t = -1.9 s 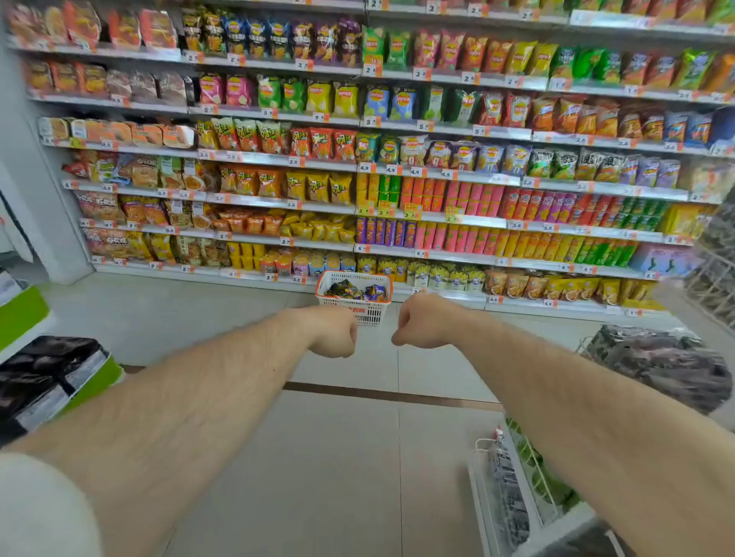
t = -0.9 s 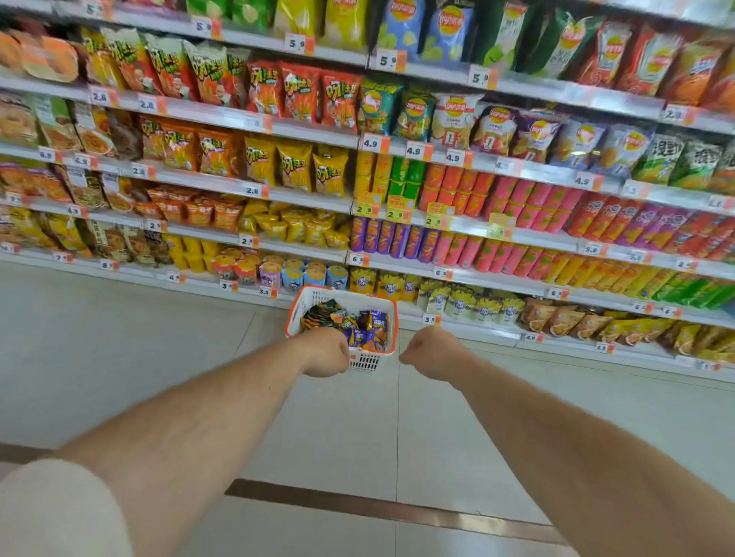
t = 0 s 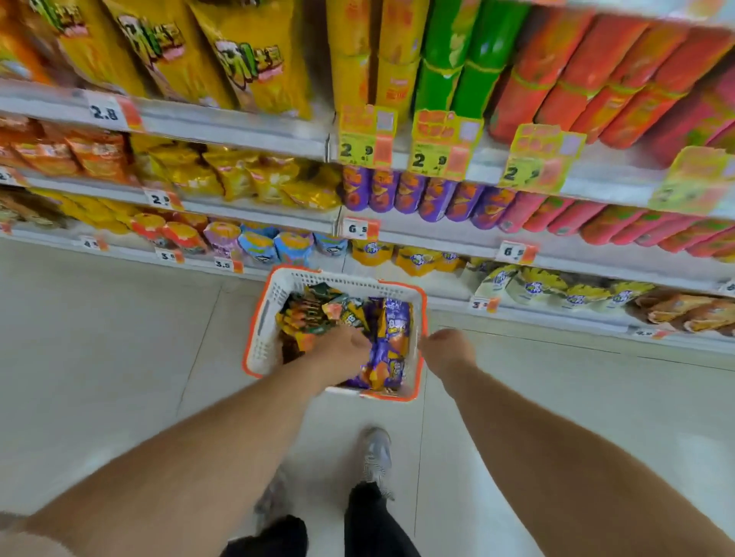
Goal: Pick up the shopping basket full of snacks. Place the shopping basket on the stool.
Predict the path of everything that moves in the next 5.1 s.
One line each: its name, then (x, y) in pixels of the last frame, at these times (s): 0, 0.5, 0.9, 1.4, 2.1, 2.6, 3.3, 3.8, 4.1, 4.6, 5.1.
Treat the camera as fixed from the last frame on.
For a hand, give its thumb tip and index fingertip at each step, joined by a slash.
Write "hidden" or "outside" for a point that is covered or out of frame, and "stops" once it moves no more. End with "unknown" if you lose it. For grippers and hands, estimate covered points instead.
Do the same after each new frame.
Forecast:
white shopping basket with orange handles: (338, 333) (338, 333) (339, 334) (352, 336) (336, 330) (309, 370) outside outside outside hidden hidden
left hand: (367, 356)/(369, 359) (369, 361)/(374, 358) (313, 351)/(314, 351) (273, 331)/(247, 321) (346, 320)/(345, 324) (270, 346)/(270, 360) outside unknown
right hand: (424, 346)/(429, 357) (395, 344)/(416, 355) (328, 329)/(337, 331) (302, 331)/(310, 334) (340, 311)/(340, 318) (306, 344)/(316, 347) outside outside unknown

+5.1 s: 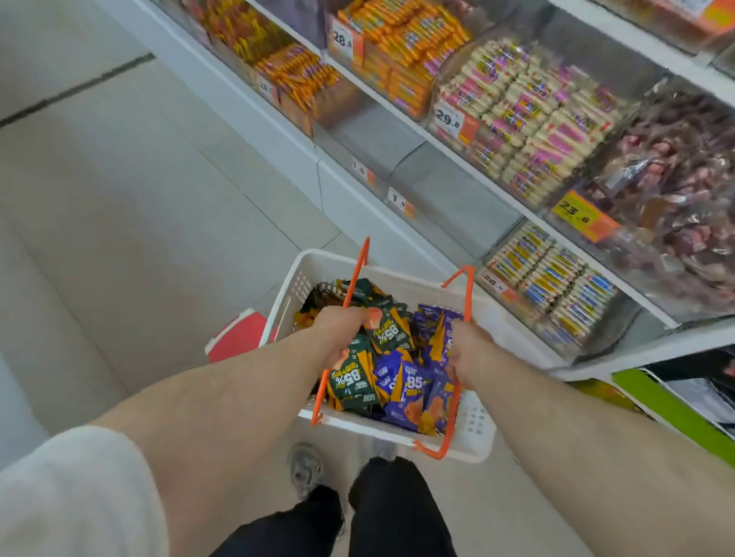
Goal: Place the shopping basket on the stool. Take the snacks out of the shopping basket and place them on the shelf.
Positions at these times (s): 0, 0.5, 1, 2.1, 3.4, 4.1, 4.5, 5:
white shopping basket with orange handles: (381, 354) (347, 272) (339, 248) (337, 258) (342, 276) stops
purple 85% snack packet: hidden hidden hidden hidden hidden (359, 262) (364, 258) (378, 245)
left hand: (368, 321)/(356, 320) (331, 229)/(326, 238) (320, 220)/(320, 224) (295, 217)/(289, 210) (340, 266)/(348, 251) (357, 258)/(352, 253) (363, 255)/(362, 250) (371, 246)/(373, 246)
right hand: (451, 325)/(447, 330) (396, 260)/(391, 274) (378, 260)/(376, 260) (388, 299)/(387, 305) (360, 306)/(364, 299) (366, 257)/(369, 254) (365, 245)/(370, 247) (384, 246)/(386, 245)

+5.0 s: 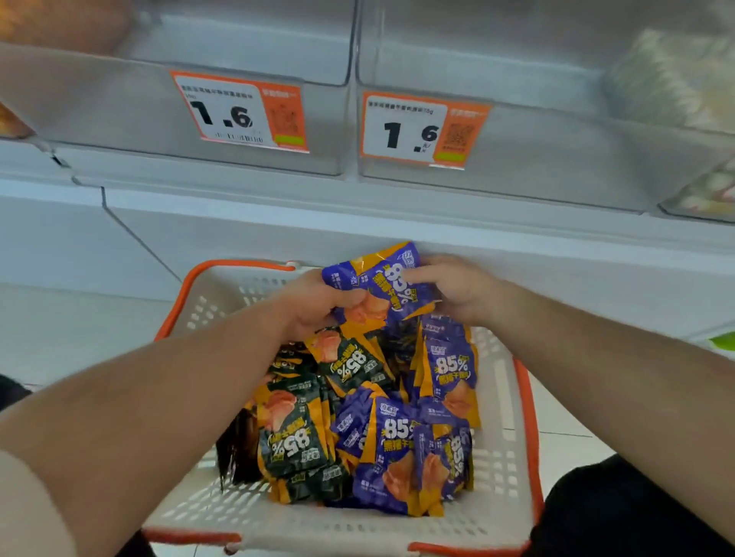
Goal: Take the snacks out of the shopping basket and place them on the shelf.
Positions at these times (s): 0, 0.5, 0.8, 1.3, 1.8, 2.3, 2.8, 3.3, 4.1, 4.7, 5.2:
purple 85% snack packet: (380, 286) (381, 274) (388, 244) (458, 94) (463, 14) outside outside outside outside stops
purple 85% snack packet: (443, 463) (443, 463) (443, 463) (443, 463) (443, 463) (443, 463) (443, 463) (443, 463) (443, 463) (448, 460) (410, 364)
left hand: (365, 298)/(371, 296) (367, 300)/(372, 287) (370, 280)/(377, 267) (344, 3)/(371, 92) outside outside unknown
right hand: (397, 280)/(396, 275) (379, 276)/(391, 280) (392, 253)/(395, 258) (505, 69)/(528, 71) outside outside unknown

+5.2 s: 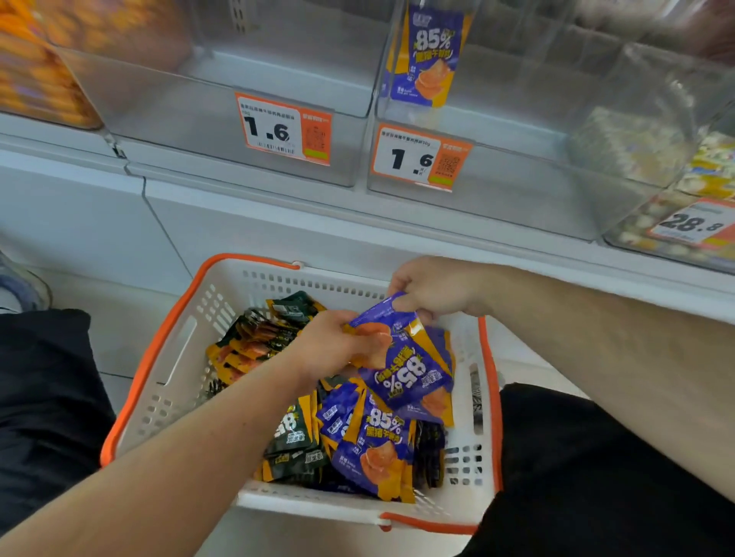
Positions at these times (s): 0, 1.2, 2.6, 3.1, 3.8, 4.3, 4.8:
purple 85% snack packet: (396, 350) (464, 102) hidden hidden (429, 63) stops
left hand: (389, 340)/(384, 336) (368, 37)/(357, 21) (404, 66)/(414, 34) (404, 63)/(407, 28) (419, 45)/(414, 1) (368, 329)/(384, 311) (350, 383)/(360, 370)
right hand: (394, 305)/(392, 306) (487, 112)/(495, 113) unknown

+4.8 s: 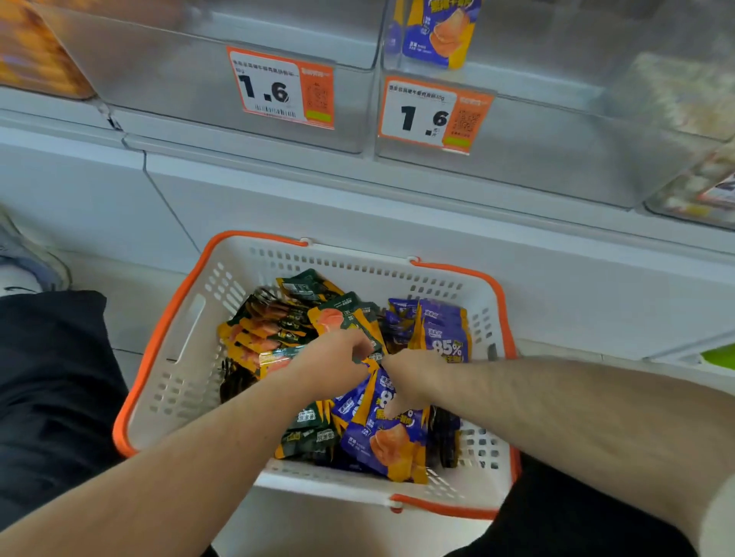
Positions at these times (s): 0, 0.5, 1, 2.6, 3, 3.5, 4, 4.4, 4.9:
purple 85% snack packet: (388, 425) (385, 380) (416, 250) hidden hidden hidden (450, 0) stops
left hand: (360, 362)/(371, 349) (379, 363)/(367, 328) (398, 241)/(404, 231) outside outside (411, 3)/outside (405, 7)/outside outside (385, 259)/(391, 238)
right hand: (382, 415)/(399, 382) (381, 362)/(393, 342) (422, 251)/(418, 249) unknown

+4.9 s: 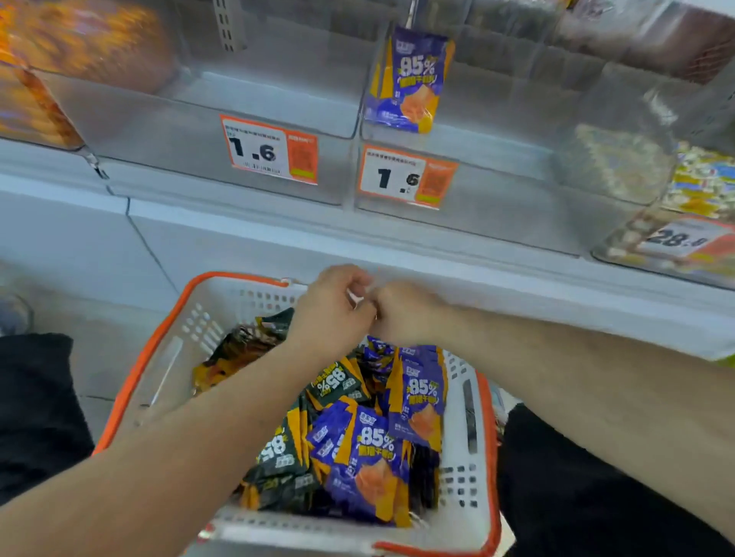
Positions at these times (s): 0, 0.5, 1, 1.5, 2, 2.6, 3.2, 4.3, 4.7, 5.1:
purple 85% snack packet: (367, 462) (366, 459) (360, 339) (432, 210) (469, 109) (428, 80) (418, 81) (413, 84) stops
left hand: (365, 302)/(370, 282) (343, 369)/(347, 353) (346, 330)/(353, 320) (415, 213)/(416, 210) (423, 85)/(401, 129) (372, 101)/(383, 37) (382, 98)/(387, 41) (403, 185)/(416, 132) (339, 386)/(351, 371) (325, 401)/(338, 382)
right hand: (371, 321)/(377, 329) (375, 401)/(377, 404) (371, 309)/(388, 307) (436, 201)/(431, 208) (484, 114)/(499, 117) (437, 73)/(451, 80) (418, 70)/(426, 84) (414, 124)/(418, 134) (353, 405)/(368, 405) (375, 446)/(375, 431)

